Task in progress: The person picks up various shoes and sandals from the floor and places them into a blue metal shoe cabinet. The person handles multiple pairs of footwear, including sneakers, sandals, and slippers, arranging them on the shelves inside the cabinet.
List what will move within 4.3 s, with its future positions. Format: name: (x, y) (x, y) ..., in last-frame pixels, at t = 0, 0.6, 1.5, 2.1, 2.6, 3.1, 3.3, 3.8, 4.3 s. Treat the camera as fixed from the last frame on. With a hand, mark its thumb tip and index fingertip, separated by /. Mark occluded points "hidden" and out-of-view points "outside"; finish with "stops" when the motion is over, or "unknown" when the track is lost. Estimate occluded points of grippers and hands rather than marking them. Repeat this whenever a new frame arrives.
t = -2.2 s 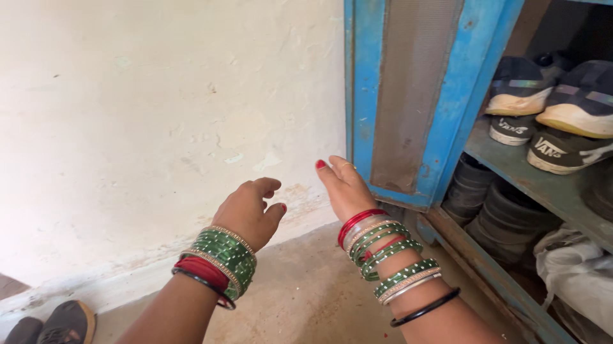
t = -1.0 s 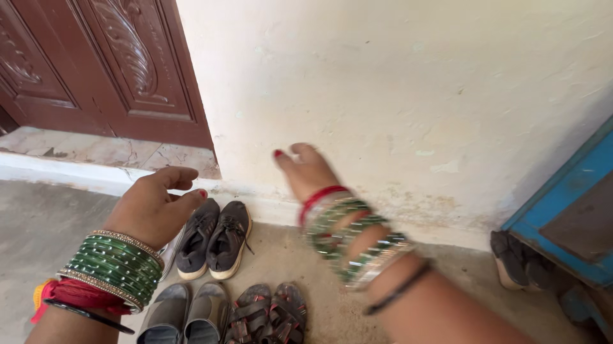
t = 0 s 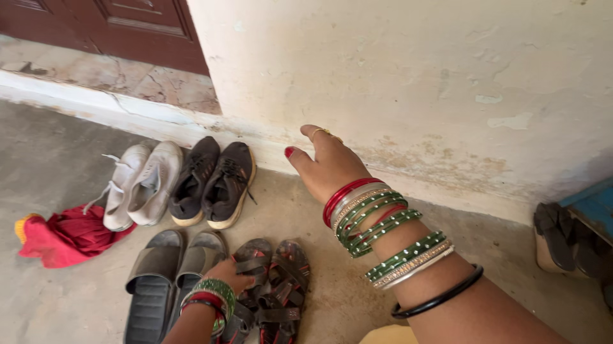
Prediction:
black strap sandal with red trim: (248, 285) (244, 291) (274, 133) (231, 40) (327, 88) (296, 49) outside hidden hidden
black strap sandal with red trim: (285, 290) (288, 292) (328, 146) (346, 130) (345, 158) (372, 125) (505, 99) hidden hidden
left hand: (252, 283)/(239, 282) (271, 336)/(248, 300) (280, 162)/(263, 138) (233, 56)/(219, 44) (294, 85)/outside (246, 79)/(238, 80) outside unknown
right hand: (290, 151)/(309, 130) (297, 156)/(314, 131) (323, 145)/(335, 153) (336, 133)/(357, 131) (347, 128)/(342, 122) (373, 122)/(392, 104) (545, 112)/(510, 97) unknown

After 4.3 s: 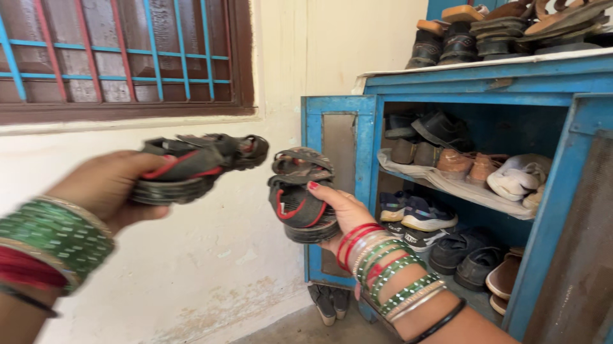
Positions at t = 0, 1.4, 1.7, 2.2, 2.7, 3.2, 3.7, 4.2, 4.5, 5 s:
black strap sandal with red trim: (196, 164) (404, 232) (414, 232) (419, 233) (422, 243) (429, 233) (437, 224) (444, 235) (445, 241) (445, 243)
black strap sandal with red trim: (304, 194) (451, 246) (478, 237) (485, 241) stops
left hand: (165, 155)/(171, 168) (401, 226)/(401, 231) (407, 226)/(408, 230) (415, 229)/(416, 231) (417, 237)/(414, 244) (427, 232)/(421, 231) (436, 224)/(429, 218) (443, 241)/(429, 229) (449, 245)/(434, 233) (443, 251)/(431, 237)
right hand: (314, 183)/(308, 187) (462, 260)/(470, 255) (489, 248)/(492, 242) (490, 250)/(512, 254) (479, 257)/(500, 246) (474, 259)/(497, 248) (473, 260)/(496, 255) (471, 263)/(494, 255) stops

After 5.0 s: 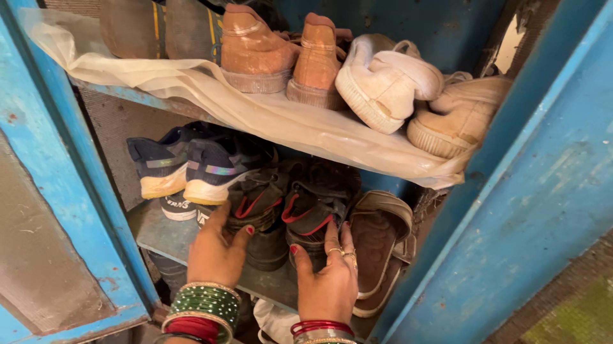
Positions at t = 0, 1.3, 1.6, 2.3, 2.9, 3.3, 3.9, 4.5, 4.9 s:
black strap sandal with red trim: (259, 199) (262, 193) (260, 196) (271, 188) (271, 188) (271, 188) (271, 188) hidden hidden
left hand: (249, 232)/(226, 203) (246, 251)/(229, 206) (248, 254)/(227, 206) (180, 295)/(170, 224) unknown
right hand: (298, 249)/(333, 216) (287, 265)/(337, 222) (279, 266)/(335, 221) (219, 281)/(283, 215) outside/(92, 312) outside unknown

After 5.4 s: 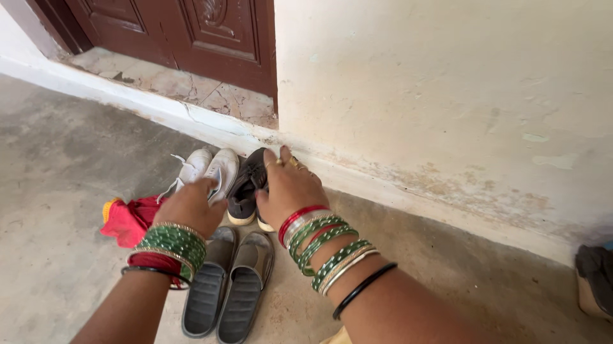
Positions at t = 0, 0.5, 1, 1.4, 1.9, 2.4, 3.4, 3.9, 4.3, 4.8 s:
grey slide slipper: (208, 285) (208, 285) (208, 285) (216, 266) (216, 272) (215, 275) (329, 207) (420, 211) (426, 218) (426, 218)
grey slide slipper: (245, 287) (245, 287) (245, 287) (254, 277) (252, 285) (251, 289) (354, 259) (436, 267) (453, 241) (453, 241)
left hand: (225, 202)/(213, 184) (220, 261)/(207, 250) (230, 276)/(200, 290) (239, 260)/(238, 269) (233, 273)/(237, 281) (233, 268)/(231, 279) (346, 202)/(345, 205) (443, 208)/(451, 213) (406, 216)/(405, 213) (291, 212)/(277, 201)
right hand: (262, 196)/(273, 153) (254, 204)/(260, 158) (257, 207)/(258, 165) (262, 208)/(263, 167) (262, 206)/(263, 165) (268, 207)/(269, 167) (358, 169)/(370, 139) (467, 200)/(480, 174) (452, 197)/(462, 171) (343, 173)/(348, 144)

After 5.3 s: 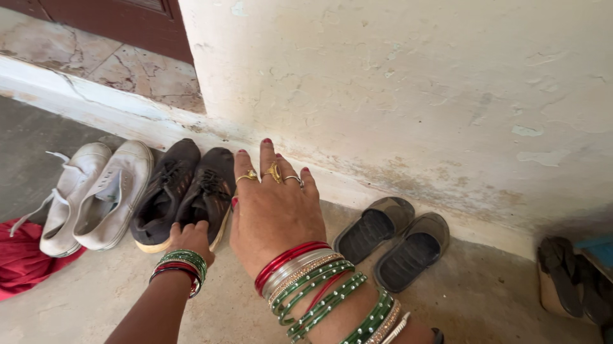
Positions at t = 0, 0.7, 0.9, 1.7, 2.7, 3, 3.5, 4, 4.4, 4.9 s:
black sneaker with tan sole: (166, 194) (166, 194) (166, 194) (166, 194) (248, 192) (272, 204) (322, 229) stops
black sneaker with tan sole: (208, 194) hidden hidden (372, 237) stops
white canvas shoe with loose laces: (74, 199) (74, 199) (74, 199) (74, 199) (74, 199) (74, 199) (74, 199) (74, 199) (68, 201) (122, 243)
white canvas shoe without laces: (113, 194) (113, 194) (113, 194) (113, 194) (113, 194) (113, 194) (113, 194) (113, 194) (113, 194) (171, 215)
left hand: (211, 256)/(205, 225) (309, 210)/(319, 184) (338, 195)/(353, 163) (262, 222)/(259, 206) (255, 233)/(254, 225) (329, 233)/(322, 210) (269, 226)/(265, 211) (129, 263)/(112, 234) (92, 265)/(84, 234) (189, 275)/(194, 266)
right hand: (240, 201)/(245, 150) (312, 203)/(315, 154) (333, 205)/(337, 156) (328, 209)/(330, 160) (289, 213)/(294, 164) (310, 206)/(317, 160) (302, 208)/(306, 157) (280, 244)/(285, 204) (266, 248)/(271, 215) (254, 264)/(259, 231)

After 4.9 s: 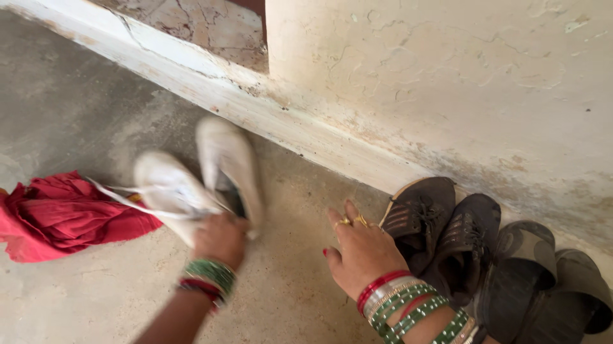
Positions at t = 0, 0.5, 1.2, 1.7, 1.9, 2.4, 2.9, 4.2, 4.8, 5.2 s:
white canvas shoe with loose laces: (177, 198) (248, 216) (257, 214) (274, 213) (300, 229) hidden hidden hidden hidden hidden
white canvas shoe without laces: (231, 174) (321, 211) (323, 205) (329, 198) (340, 208) outside hidden hidden hidden hidden
left hand: (245, 243)/(249, 232) (283, 285)/(271, 224) (275, 288)/(271, 246) (276, 276)/(276, 254) (287, 259)/(278, 234) unknown
right hand: (329, 252)/(335, 212) (309, 295)/(309, 243) (315, 281)/(319, 266) (325, 246)/(329, 235) (348, 228)/(347, 215) unknown

